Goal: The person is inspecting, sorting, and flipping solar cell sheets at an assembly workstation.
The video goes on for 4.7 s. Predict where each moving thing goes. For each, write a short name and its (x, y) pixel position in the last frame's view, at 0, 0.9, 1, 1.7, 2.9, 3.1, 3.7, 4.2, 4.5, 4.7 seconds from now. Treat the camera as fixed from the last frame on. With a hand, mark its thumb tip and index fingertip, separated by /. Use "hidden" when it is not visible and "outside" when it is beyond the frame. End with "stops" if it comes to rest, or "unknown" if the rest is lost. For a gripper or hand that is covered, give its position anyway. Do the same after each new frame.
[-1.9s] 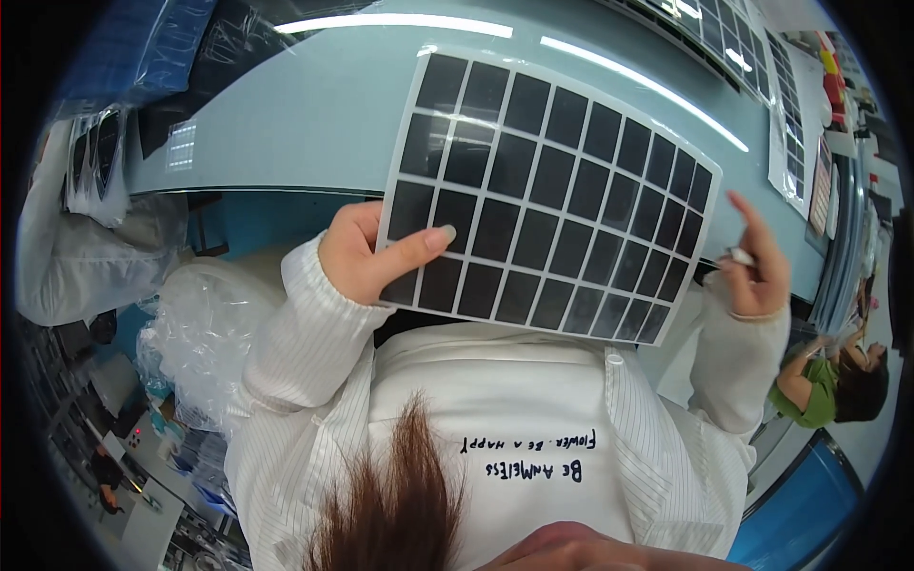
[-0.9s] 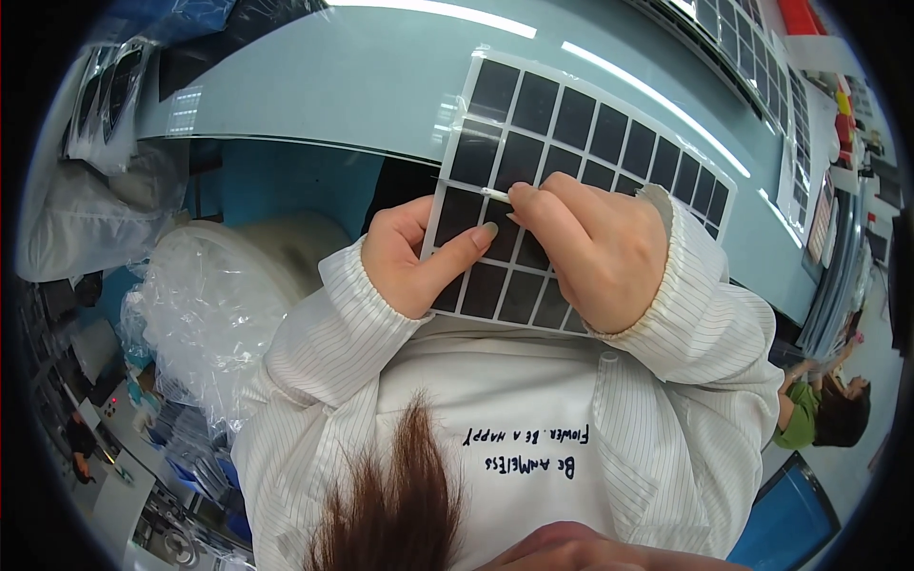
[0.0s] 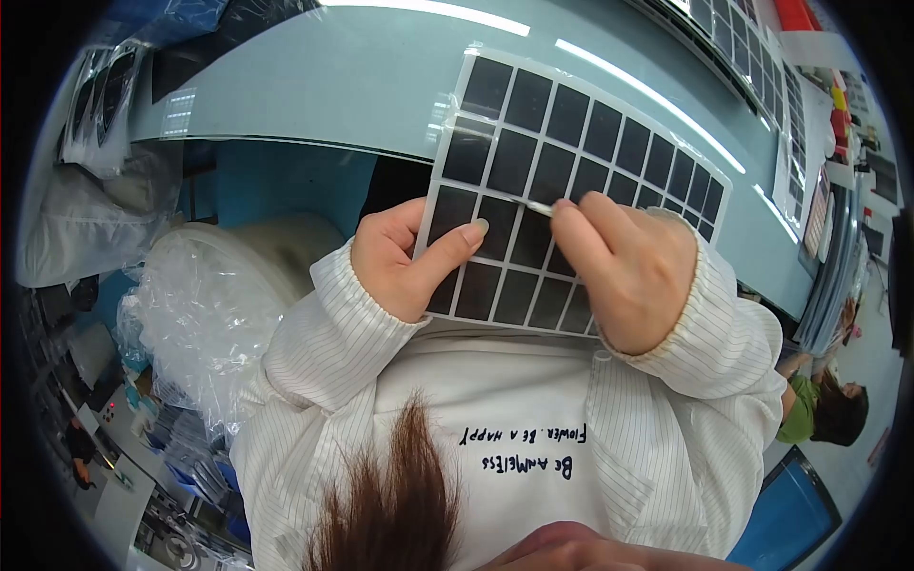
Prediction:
sheet of black cells: (540, 266) (533, 275) (532, 278) (569, 212) (615, 156) (628, 152) outside outside outside (685, 6)
small white craft knife: (538, 207) (728, 277) (727, 282) (712, 261) (707, 234) (705, 255) (763, 110) (757, 105) (764, 118) (803, 110)
left hand: (476, 232)/(479, 225) (446, 234)/(446, 228) (452, 242)/(451, 235) (487, 102)/(479, 81) (479, 187)/(550, 101) (462, 152)/(547, 89) outside outside outside (553, 3)/outside
right hand: (583, 255)/(574, 225) (744, 292)/(747, 288) (744, 300)/(748, 295) (683, 273)/(688, 267) (689, 262)/(718, 198) (716, 244)/(733, 207) (744, 108)/(772, 80) (727, 119)/(760, 97) (746, 132)/(765, 101) (783, 113)/(779, 108)

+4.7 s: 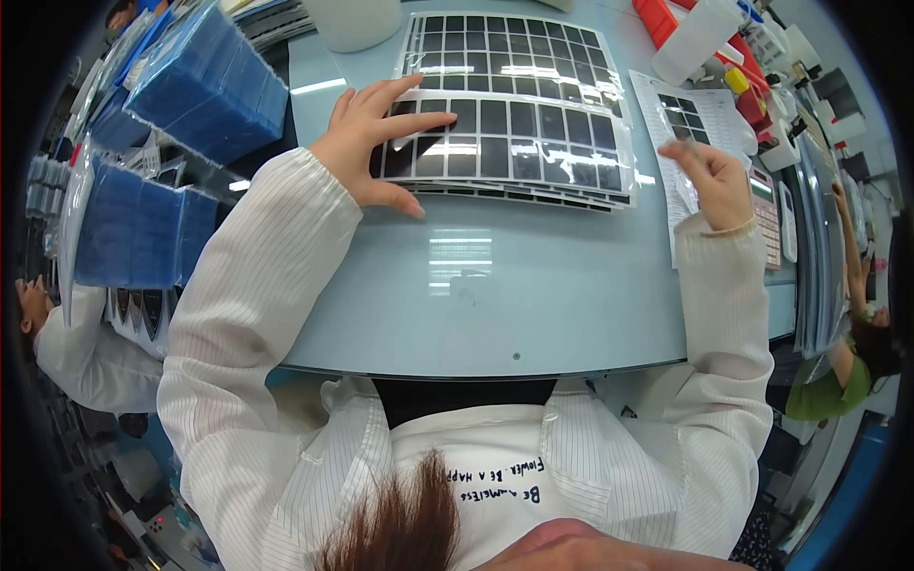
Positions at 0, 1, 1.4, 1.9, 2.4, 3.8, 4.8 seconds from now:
sheet of black cells: (511, 53) (540, 36) outside (469, 345) (486, 345) (434, 376) (481, 380)
small white craft knife: (685, 140) (770, 54) hidden (651, 329) (625, 308) (363, 366) (556, 364)
left hand: (409, 203)/(446, 118) (427, 32)/(423, 26) (389, 21)/outside (369, 363)/(375, 345) (382, 374)/(389, 371) (387, 379)/(393, 383) (379, 380)/(385, 384)
right hand: (663, 162)/(664, 154) (645, 29)/(644, 31) (765, 6)/outside (630, 339)/(630, 327) (636, 329)/(619, 298) (409, 387)/(373, 363) (575, 372)/(579, 374)

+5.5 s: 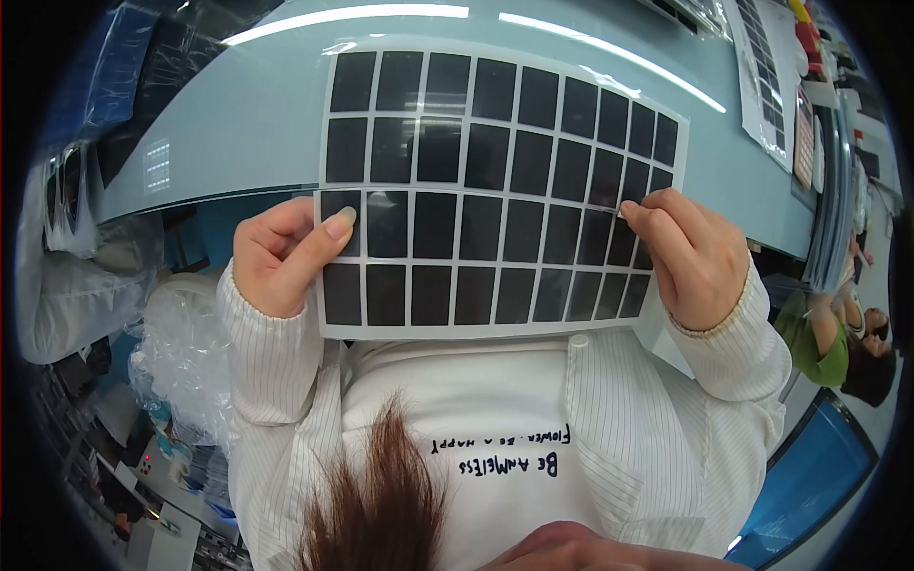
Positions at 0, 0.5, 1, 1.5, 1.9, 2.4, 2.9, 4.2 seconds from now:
sheet of black cells: (493, 236) (485, 257) (502, 350) (575, 125) (533, 118) (516, 159) outside outside
small white craft knife: (617, 213) (652, 217) (644, 303) (720, 188) (594, 185) (621, 225) (717, 7) hidden
left hand: (340, 223)/(352, 216) (324, 219)/(333, 209) (377, 354)/(405, 333) (336, 299)/(223, 57) (429, 237)/(495, 87) (378, 170)/(469, 119) outside outside
right hand: (649, 223)/(651, 217) (685, 228)/(692, 230) (626, 354)/(631, 260) (664, 167)/(647, 211) (564, 196)/(531, 240) (616, 246)/(636, 192) (725, 29)/outside unknown

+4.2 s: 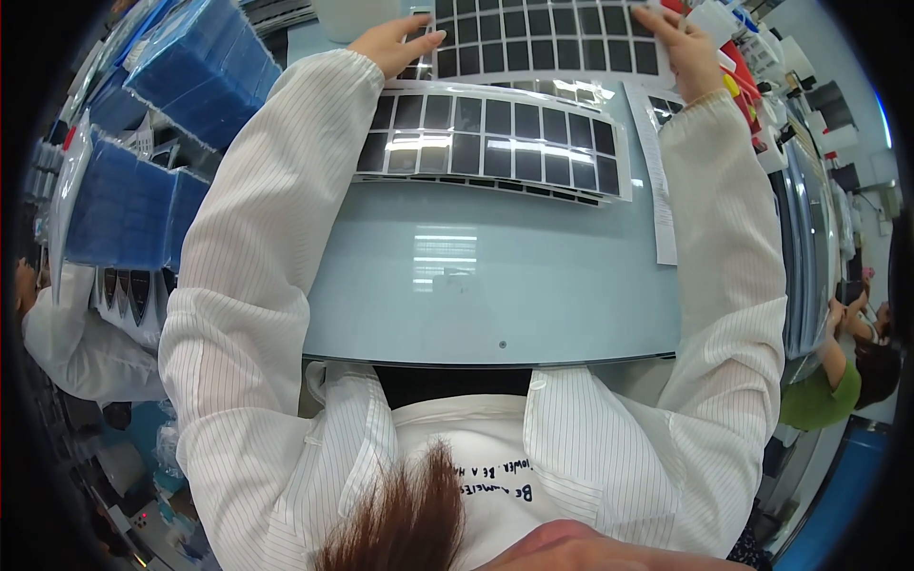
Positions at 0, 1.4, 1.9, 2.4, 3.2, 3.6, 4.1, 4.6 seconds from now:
sheet of black cells: (550, 36) (453, 351) (427, 392) (422, 396) (466, 380) (436, 410) (555, 319) (492, 310)
small white craft knife: hidden (478, 365) (383, 362) (373, 361) (572, 357) (640, 373) (622, 346) (634, 353)
left hand: (439, 40)/(427, 26) (384, 380)/(388, 375) (385, 375)/(399, 373) (390, 374)/(401, 380) (374, 371)/(383, 376) (364, 406)/(370, 397) (334, 467)/(257, 357) (432, 384)/(448, 298)
right hand: (640, 12)/(637, 13) (505, 369)/(475, 351) (413, 370)/(394, 356) (423, 388)/(388, 359) (592, 364)/(593, 367) (632, 385)/(635, 365) (571, 354)/(573, 356) (537, 348)/(533, 381)

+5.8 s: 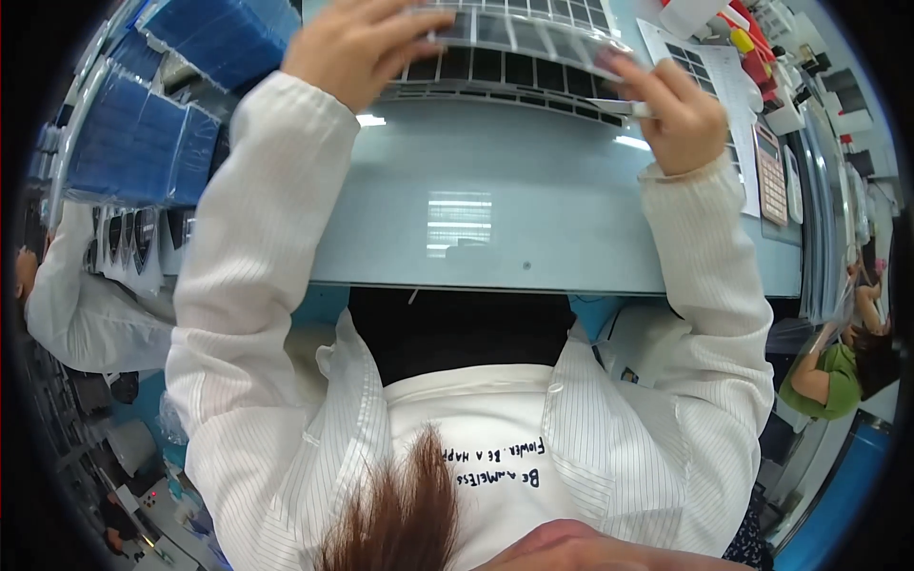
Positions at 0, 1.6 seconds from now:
sheet of black cells: (521, 36) (538, 102)
sheet of black cells: (550, 7) outside
small white craft knife: (623, 108) (780, 5)
left hand: (422, 47)/(440, 21) outside
right hand: (644, 104)/(622, 67) outside

